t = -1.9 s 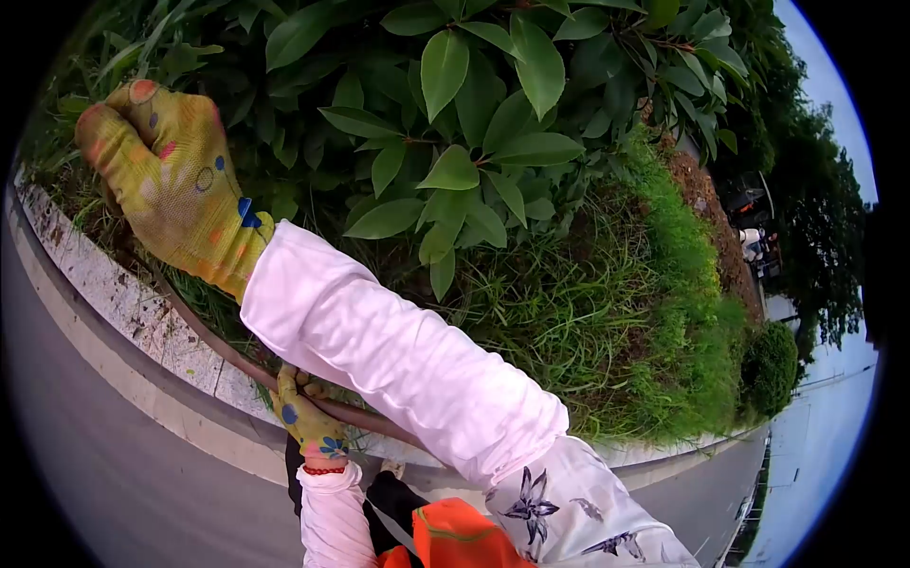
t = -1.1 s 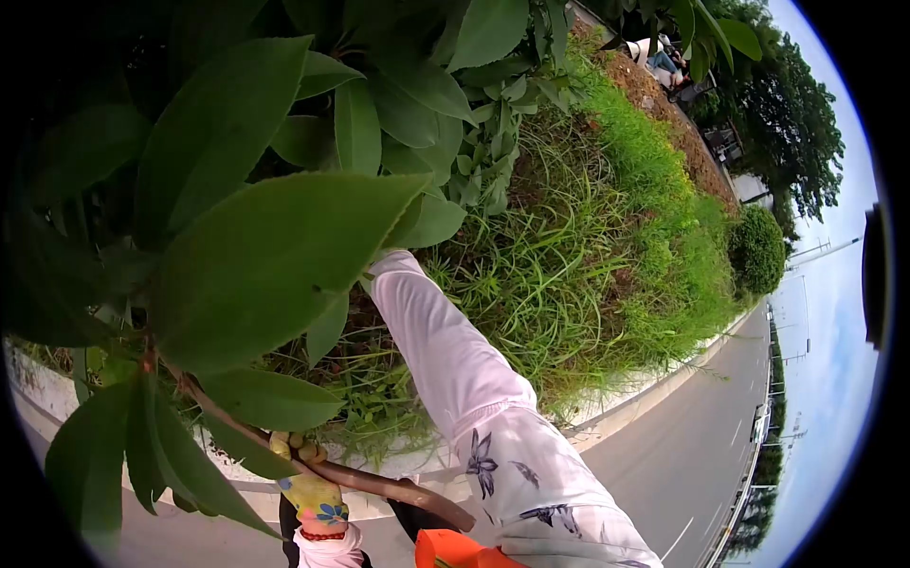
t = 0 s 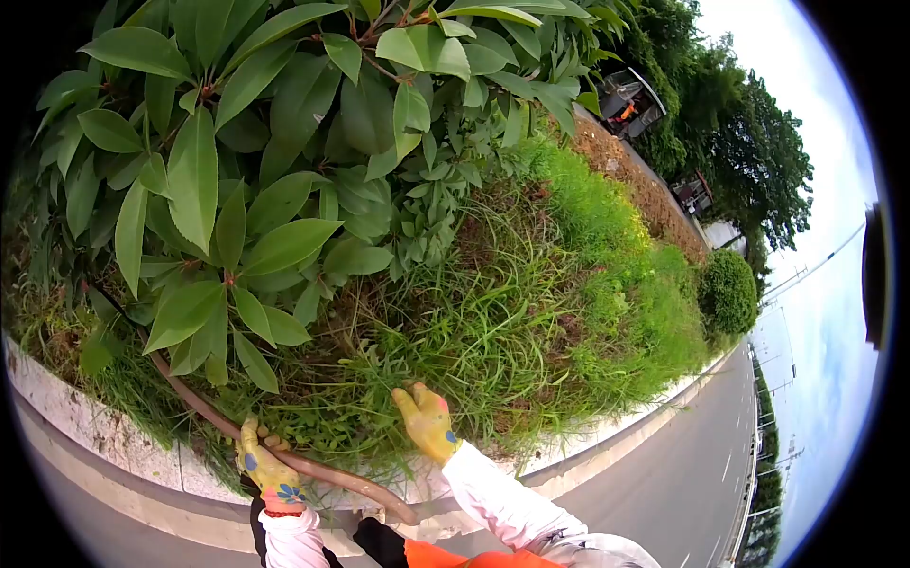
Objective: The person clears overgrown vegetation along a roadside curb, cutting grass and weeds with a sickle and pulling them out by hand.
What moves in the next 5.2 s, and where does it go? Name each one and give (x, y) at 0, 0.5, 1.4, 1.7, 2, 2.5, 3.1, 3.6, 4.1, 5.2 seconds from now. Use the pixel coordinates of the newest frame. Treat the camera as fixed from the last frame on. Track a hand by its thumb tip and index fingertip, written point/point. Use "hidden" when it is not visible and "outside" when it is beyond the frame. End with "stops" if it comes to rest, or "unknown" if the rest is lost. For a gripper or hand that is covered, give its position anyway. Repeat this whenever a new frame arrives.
wooden-handled sickle: (220, 422) (216, 428) (209, 440) (205, 434) (196, 431) (183, 414) (179, 402) (178, 393) (182, 387) (170, 424)
small bunch of green weeds: (381, 369) (116, 402) hidden hidden hidden hidden hidden hidden hidden hidden
left hand: (247, 419)/(250, 425) (247, 445)/(250, 438) (245, 439)/(245, 444) (247, 440)/(248, 441) (245, 441)/(248, 442) (222, 420)/(225, 424) (212, 402)/(217, 407) (214, 398)/(220, 404) (215, 385)/(218, 389) (202, 423)/(205, 423)
right hand: (392, 392)/(403, 389) (151, 414)/(153, 384) (334, 436)/(334, 429) (317, 429)/(315, 427) (279, 391)/(276, 373) (263, 290)/(268, 276) (264, 346)/(261, 340) (282, 315)/(289, 310) (258, 295)/(253, 281) (375, 355)/(373, 364)

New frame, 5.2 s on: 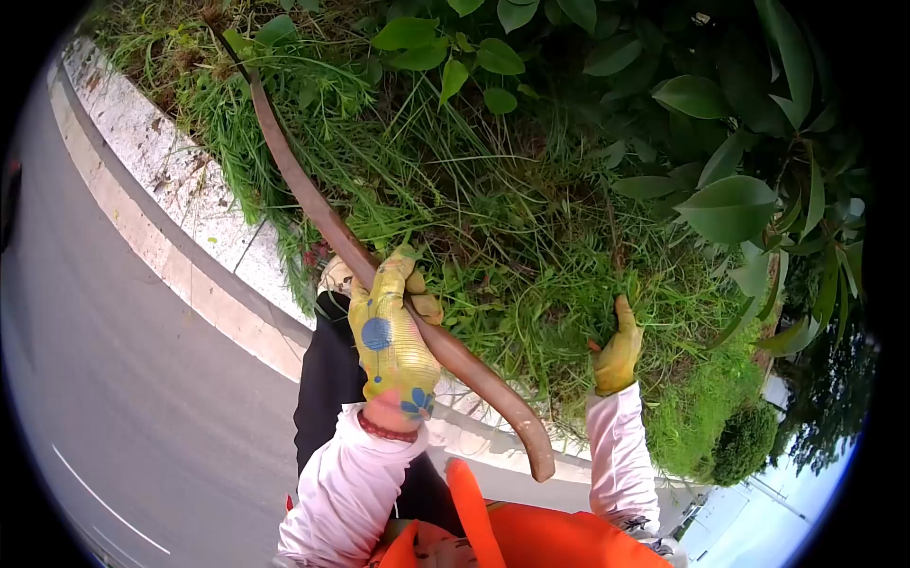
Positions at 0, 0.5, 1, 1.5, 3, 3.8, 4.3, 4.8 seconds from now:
wooden-handled sickle: (330, 227) (274, 273) (287, 292) (342, 273) (492, 251) (494, 272) (472, 294) (465, 304)
bunch of leafy weeds and grass: (600, 291) (407, 75) hidden hidden hidden hidden hidden hidden
long grass clump with brown roots: hidden hidden hidden hidden (599, 278) (643, 307) (604, 383) (524, 337)
left hand: (402, 257)/(398, 256) (363, 307)/(359, 299) (352, 313)/(356, 309) (439, 319)/(433, 319) (509, 300)/(505, 308) (511, 314)/(505, 316) (493, 320)/(485, 315) (488, 332)/(481, 329)
right hand: (624, 297)/(605, 299) (383, 152)/(401, 156) (511, 147)/(504, 135) (490, 440)/(482, 440) (549, 293)/(549, 291) (656, 328)/(653, 342) (605, 411)/(595, 411) (509, 350)/(506, 346)

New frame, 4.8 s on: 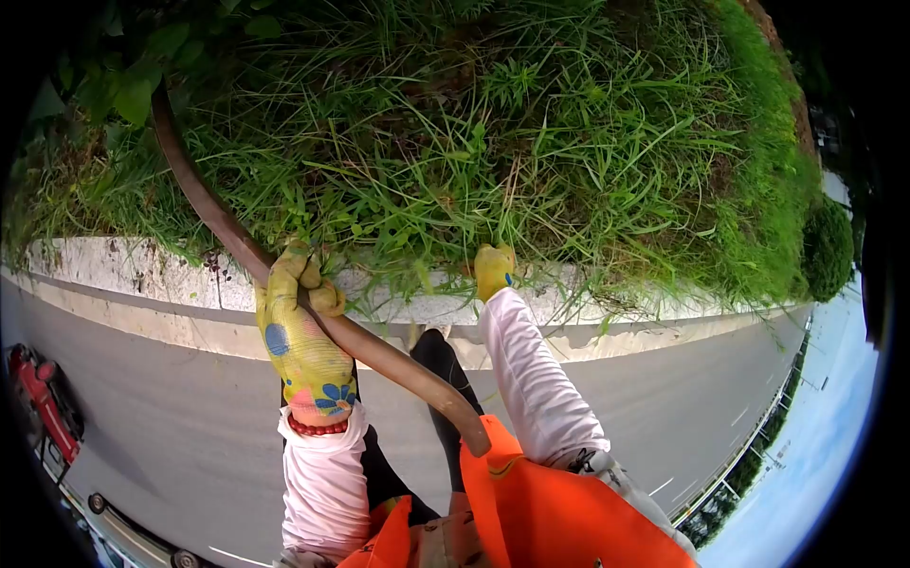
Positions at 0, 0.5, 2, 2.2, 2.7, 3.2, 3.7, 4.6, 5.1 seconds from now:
wooden-handled sickle: (235, 239) (232, 255) (134, 251) (122, 280) (102, 322) (213, 237) (610, 207) (497, 275) (471, 284)
long grass clump with brown roots: (500, 216) (485, 212) (474, 105) (312, 147) (156, 175) (156, 175) (156, 175) (156, 175) hidden
left hand: (288, 250)/(295, 248) (275, 262)/(282, 264) (228, 264)/(234, 264) (200, 287)/(206, 283) (158, 317)/(165, 309) (309, 284)/(305, 274) (493, 294)/(478, 272) (394, 298)/(401, 282) (479, 321)/(474, 311)
right hand: (482, 239)/(480, 236) (451, 243)/(451, 243) (425, 186)/(459, 205) (297, 201)/(289, 190) (106, 195)/(138, 168) (403, 394)/(400, 366) (592, 381)/(600, 382) (503, 362)/(512, 361) (479, 319)/(470, 318)

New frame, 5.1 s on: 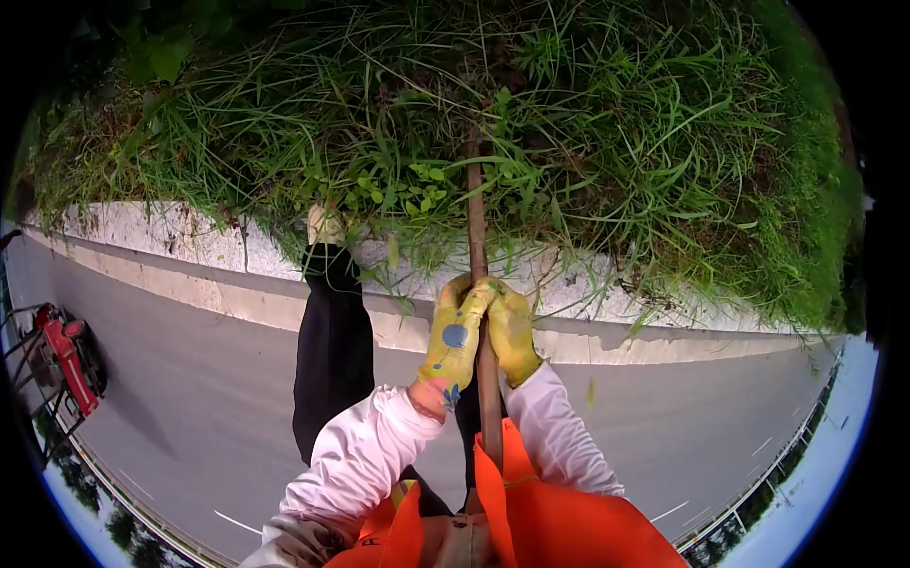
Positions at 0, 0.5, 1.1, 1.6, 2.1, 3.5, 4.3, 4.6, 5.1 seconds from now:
wooden-handled sickle: (478, 248) (420, 235) (395, 212) (404, 214) (410, 213) (408, 230) (639, 390) (576, 450) (462, 384)
left hand: (480, 287)/(479, 279) (414, 279)/(437, 276) (359, 273)/(403, 271) (366, 277)/(408, 275) (374, 272)/(411, 274) (391, 272)/(419, 271) (520, 551)/(529, 511) (413, 530)/(418, 513) (339, 453)/(334, 442)
right hand: (484, 287)/(475, 287) (526, 267)/(533, 262) (471, 244)/(484, 210) (485, 210)/(486, 216) (441, 225)/(448, 220) (471, 247)/(485, 235) (594, 438)/(578, 414) (560, 448)/(540, 447) (424, 379)/(417, 384)

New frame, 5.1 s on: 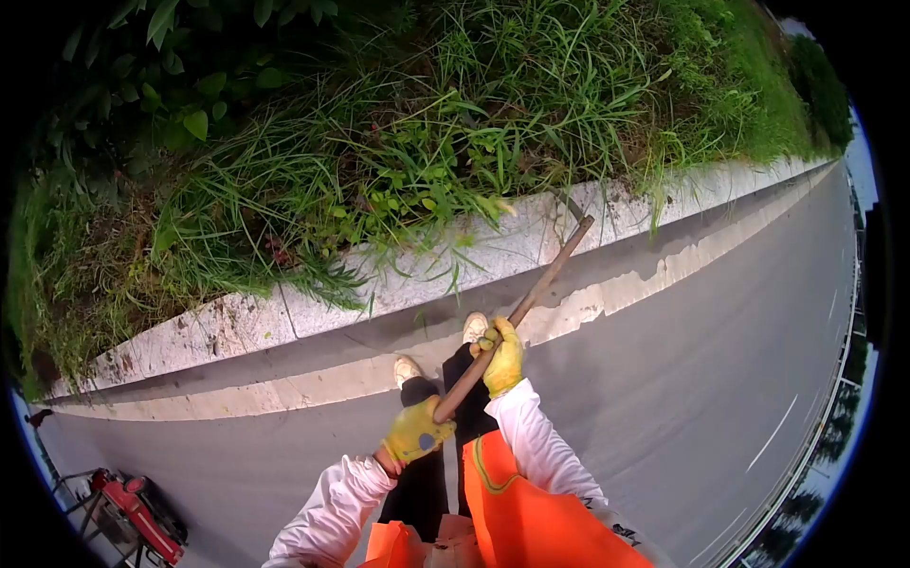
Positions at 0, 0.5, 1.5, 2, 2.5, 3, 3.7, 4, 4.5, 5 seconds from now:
wooden-handled sickle: (533, 295) (297, 329) (291, 318) (241, 300) (367, 237) (253, 282) (212, 298) (331, 287) (238, 339) (226, 340)
left hand: (452, 426)/(443, 419) (416, 480)/(409, 483) (273, 443)/(266, 441) (231, 391)/(221, 391) (300, 329)/(288, 322) (257, 399)/(258, 402) (211, 405)/(212, 408) (303, 441)/(301, 434) (252, 438)/(251, 443) (246, 426)/(245, 431)
right hand: (500, 317)/(496, 325) (310, 400)/(318, 402) (261, 350)/(265, 353) (219, 333)/(220, 339) (315, 266)/(313, 276) (233, 340)/(242, 340) (195, 353)/(205, 354) (285, 376)/(290, 376) (224, 386)/(230, 388) (221, 378)/(227, 381)

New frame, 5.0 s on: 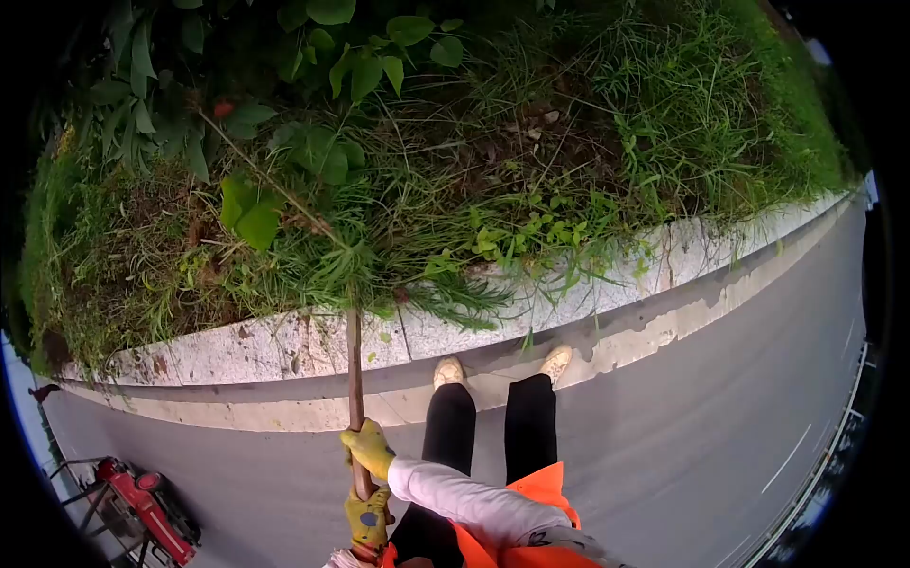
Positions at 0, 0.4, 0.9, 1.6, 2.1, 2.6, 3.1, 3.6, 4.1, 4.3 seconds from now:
wooden-handled sickle: (354, 372) (506, 287) (508, 221) (526, 276) (555, 356) (539, 271) (609, 357) (651, 254) (641, 333) (637, 294)
left hand: (388, 478)/(382, 483) (456, 486)/(453, 482) (439, 384)/(428, 365) (445, 478)/(434, 473) (493, 533)/(507, 528) (518, 413)/(512, 414) (556, 508)/(556, 496) (624, 345)/(614, 344) (615, 471)/(600, 464) (623, 398)/(612, 398)
right hand: (349, 421)/(355, 423) (437, 412)/(446, 406) (431, 310)/(436, 323) (449, 383)/(447, 386) (499, 456)/(502, 460) (508, 329)/(511, 335) (560, 428)/(555, 432) (631, 268)/(631, 274) (611, 395)/(608, 398) (619, 317)/(621, 323)

